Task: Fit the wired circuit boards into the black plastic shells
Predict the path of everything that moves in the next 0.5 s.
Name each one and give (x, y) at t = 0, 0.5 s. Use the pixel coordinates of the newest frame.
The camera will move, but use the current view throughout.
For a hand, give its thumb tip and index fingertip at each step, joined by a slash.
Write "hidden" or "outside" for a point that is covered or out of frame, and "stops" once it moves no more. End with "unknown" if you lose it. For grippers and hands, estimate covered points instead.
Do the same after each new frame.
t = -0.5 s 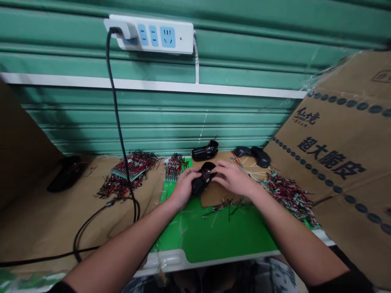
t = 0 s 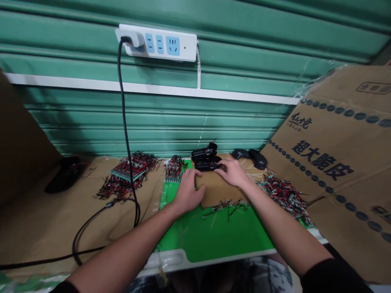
left hand: (200, 186)/(201, 176) (203, 190)/(206, 186)
right hand: (215, 170)/(216, 166) (243, 158)/(247, 148)

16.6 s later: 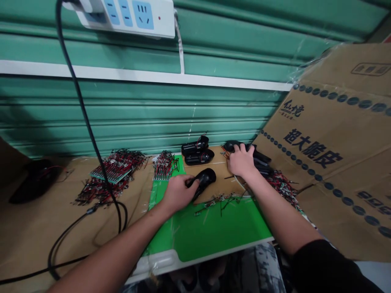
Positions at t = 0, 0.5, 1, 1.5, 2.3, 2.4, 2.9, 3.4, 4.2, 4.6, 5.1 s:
small circuit board with red and black wires: hidden (229, 155) (204, 159) (198, 169) (185, 161) (186, 162) (199, 170) (198, 169) (197, 171) (198, 171) (207, 163)
small circuit board with red and black wires: hidden hidden hidden hidden (212, 166) (216, 177) hidden hidden hidden hidden hidden
left hand: (199, 180)/(197, 186) (200, 183)/(192, 182) (196, 172)/(192, 179) (198, 175)/(197, 178) (187, 164)/(185, 168) (189, 165)/(186, 169) (202, 176)/(200, 179) (196, 170)/(192, 173) (197, 170)/(195, 173) (198, 170)/(195, 173) (206, 187)/(192, 175)
right hand: (228, 160)/(231, 158) (230, 157)/(232, 156) (205, 163)/(207, 159) (197, 171)/(201, 168) (217, 174)/(220, 177) (220, 179)/(225, 183) (202, 172)/(199, 171) (199, 174)/(197, 174) (199, 175)/(196, 173) (201, 172)/(199, 174) (209, 164)/(205, 160)

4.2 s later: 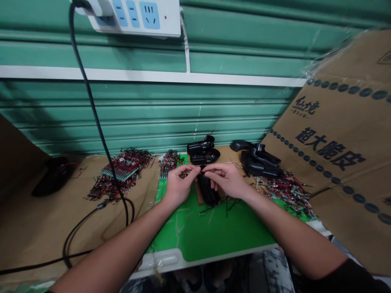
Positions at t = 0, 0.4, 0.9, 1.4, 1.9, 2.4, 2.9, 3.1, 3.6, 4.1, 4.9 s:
black plastic shell: (208, 189) (208, 189) (208, 185) (198, 175) (200, 176) (200, 177) (200, 178) (199, 178) (199, 179) (200, 181) (191, 177)
small circuit board with red and black wires: (202, 170) (203, 171) (213, 163) (213, 164) (210, 171) (207, 172) (207, 173) (207, 173) (206, 173) (206, 175) (205, 171)
left hand: (202, 169)/(200, 173) (203, 169)/(200, 172) (211, 187)/(198, 174) (205, 175)/(196, 169) (210, 178)/(203, 169) (209, 176)/(202, 170) (207, 175)/(202, 170) (207, 175)/(202, 170) (206, 173)/(202, 170) (207, 176)/(202, 172) (197, 167)/(198, 169)
right hand: (204, 174)/(201, 172) (206, 171)/(204, 173) (214, 163)/(210, 159) (211, 168)/(209, 164) (209, 174)/(204, 169) (209, 174)/(204, 169) (210, 175)/(204, 169) (208, 174)/(204, 171) (207, 175)/(206, 170) (203, 176)/(208, 179) (213, 171)/(212, 169)

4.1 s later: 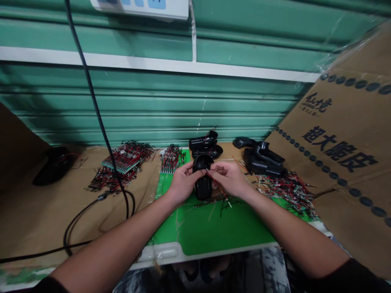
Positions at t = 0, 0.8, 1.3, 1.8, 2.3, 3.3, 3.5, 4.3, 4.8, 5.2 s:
black plastic shell: (203, 177) (193, 172) (198, 177) (208, 191) (206, 189) (202, 185) (201, 184) (210, 147) stops
left hand: (209, 171)/(204, 167) (199, 162)/(199, 165) (211, 179)/(205, 173) (214, 182)/(214, 179) (209, 176)/(212, 177) (205, 174)/(207, 180) (204, 170)/(208, 176) (200, 167)/(198, 169) (201, 169)/(200, 172) (203, 172)/(201, 174)
right hand: (205, 172)/(209, 174) (216, 167)/(215, 165) (217, 163)/(217, 162) (209, 168)/(210, 170) (210, 168)/(210, 167) (216, 179)/(204, 172) (214, 177)/(207, 176) (217, 154)/(217, 151) (228, 163)/(231, 165) (224, 181)/(228, 183)

